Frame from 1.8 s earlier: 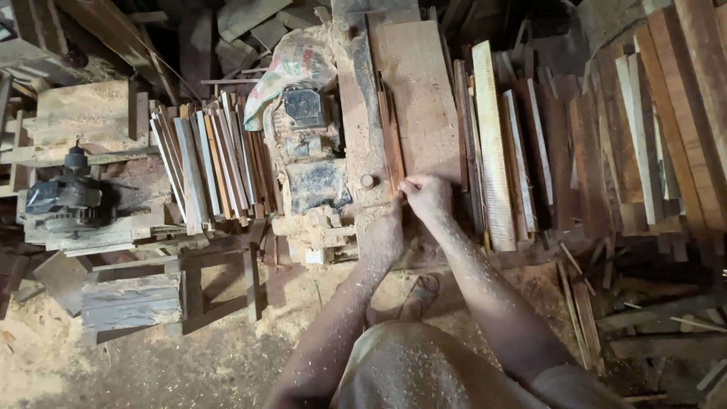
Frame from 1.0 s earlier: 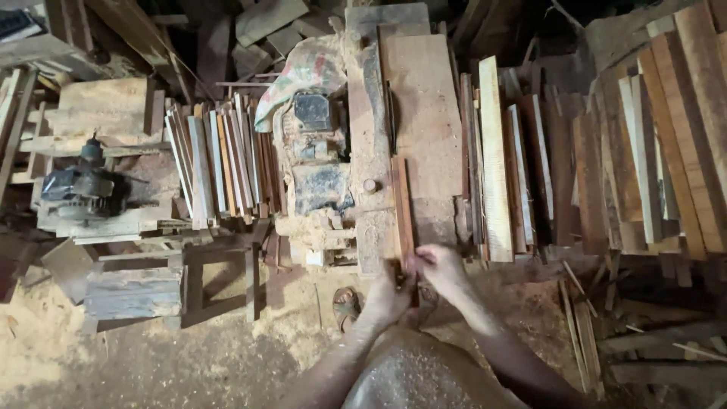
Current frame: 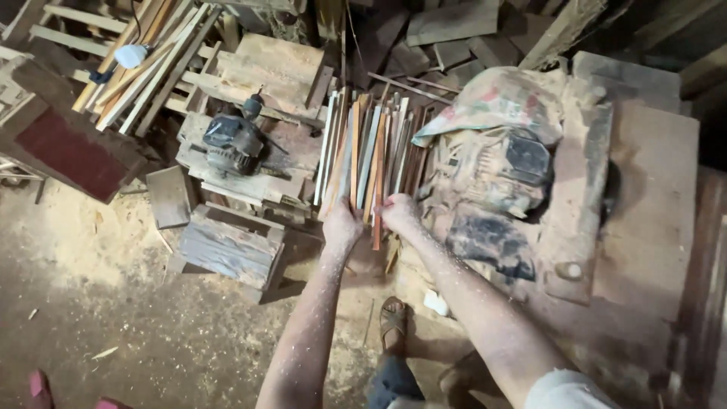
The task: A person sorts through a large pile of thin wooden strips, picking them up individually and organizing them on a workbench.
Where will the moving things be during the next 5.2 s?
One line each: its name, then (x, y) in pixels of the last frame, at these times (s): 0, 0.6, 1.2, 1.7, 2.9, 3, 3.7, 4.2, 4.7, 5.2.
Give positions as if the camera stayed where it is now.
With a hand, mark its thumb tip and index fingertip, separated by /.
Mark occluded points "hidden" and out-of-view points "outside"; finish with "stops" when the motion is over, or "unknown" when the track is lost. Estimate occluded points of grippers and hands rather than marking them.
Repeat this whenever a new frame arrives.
left hand: (362, 210)/(352, 205) (386, 226)/(382, 217) (694, 376)/(676, 341) (707, 380)/(693, 331) outside/(714, 323) outside/(711, 321) outside outside (687, 394)/(672, 362) outside
right hand: (375, 208)/(380, 205) (387, 229)/(382, 210) (696, 340)/(709, 327) (721, 337)/(724, 336) outside outside outside outside (713, 355)/(713, 355) (680, 346)/(697, 355)

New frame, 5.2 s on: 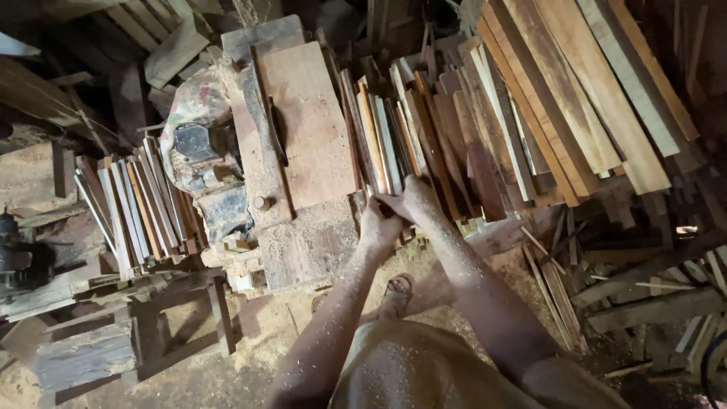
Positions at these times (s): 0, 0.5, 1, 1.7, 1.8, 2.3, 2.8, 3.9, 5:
bundle of thin wooden strips: hidden hidden hidden (363, 137) (365, 139) (394, 136) (400, 148) (508, 97) hidden
left hand: (411, 217)/(399, 200) (372, 185)/(361, 190) (380, 198)/(374, 204) (400, 196)/(393, 201) (397, 198)/(389, 201) (405, 202)/(388, 188) (375, 206)/(375, 208) (511, 232)/(490, 188) (663, 151)/(652, 123)
right hand: (377, 198)/(401, 196) (389, 197)/(399, 197) (387, 189)/(401, 191) (373, 181)/(392, 185) (379, 182)/(394, 184) (388, 182)/(408, 175) (407, 189)/(417, 183) (471, 188)/(494, 163) (688, 63)/(676, 70)

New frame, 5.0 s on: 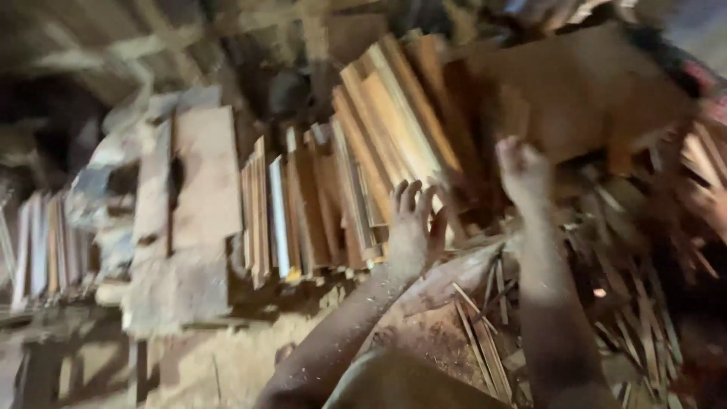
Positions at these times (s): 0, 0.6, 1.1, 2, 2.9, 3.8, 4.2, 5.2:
narrow orange-brown plank: hidden (240, 207) (239, 208) (262, 210) (192, 283) (195, 276) (179, 268) (176, 229)
left hand: (445, 211)/(432, 187) (277, 285)/(241, 270) (231, 271)/(230, 269) (245, 272)/(244, 272) (190, 353)/(195, 345) (223, 367)/(210, 328) (183, 377)/(176, 327) (175, 325)/(168, 276)
right hand: (499, 144)/(501, 148) (265, 259)/(269, 252) (249, 257)/(259, 264) (276, 255)/(282, 257) (188, 268)/(199, 260) (173, 264)/(186, 259) (171, 256)/(182, 253) (184, 251)/(193, 245)

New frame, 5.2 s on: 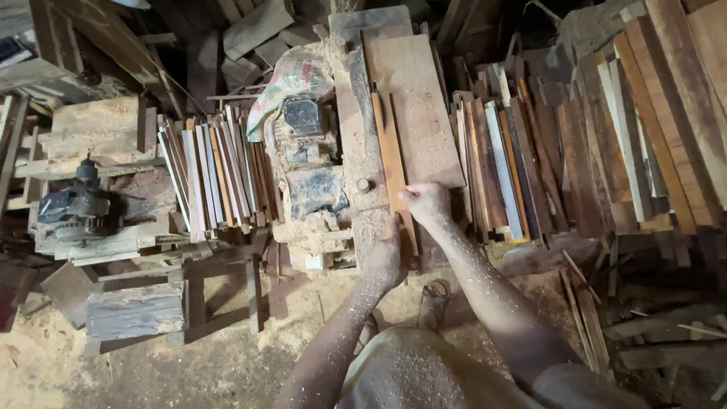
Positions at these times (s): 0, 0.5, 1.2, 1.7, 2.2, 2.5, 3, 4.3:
narrow orange-brown plank: (393, 168) (389, 149) (392, 165) (420, 233) (407, 226) (401, 219) (395, 197) (398, 217)
left hand: (410, 269)/(396, 218) (403, 240)/(393, 202) (408, 263)/(397, 236) (405, 273)/(409, 270) (427, 299)/(414, 285) (409, 313)/(406, 287) (417, 297)/(400, 247) (416, 307)/(419, 289)
right hand: (399, 193)/(403, 187) (393, 172)/(400, 168) (403, 213)/(408, 215) (427, 251)/(421, 235) (398, 217)/(408, 211) (395, 205)/(403, 198) (389, 183)/(396, 177) (402, 260)/(408, 250)

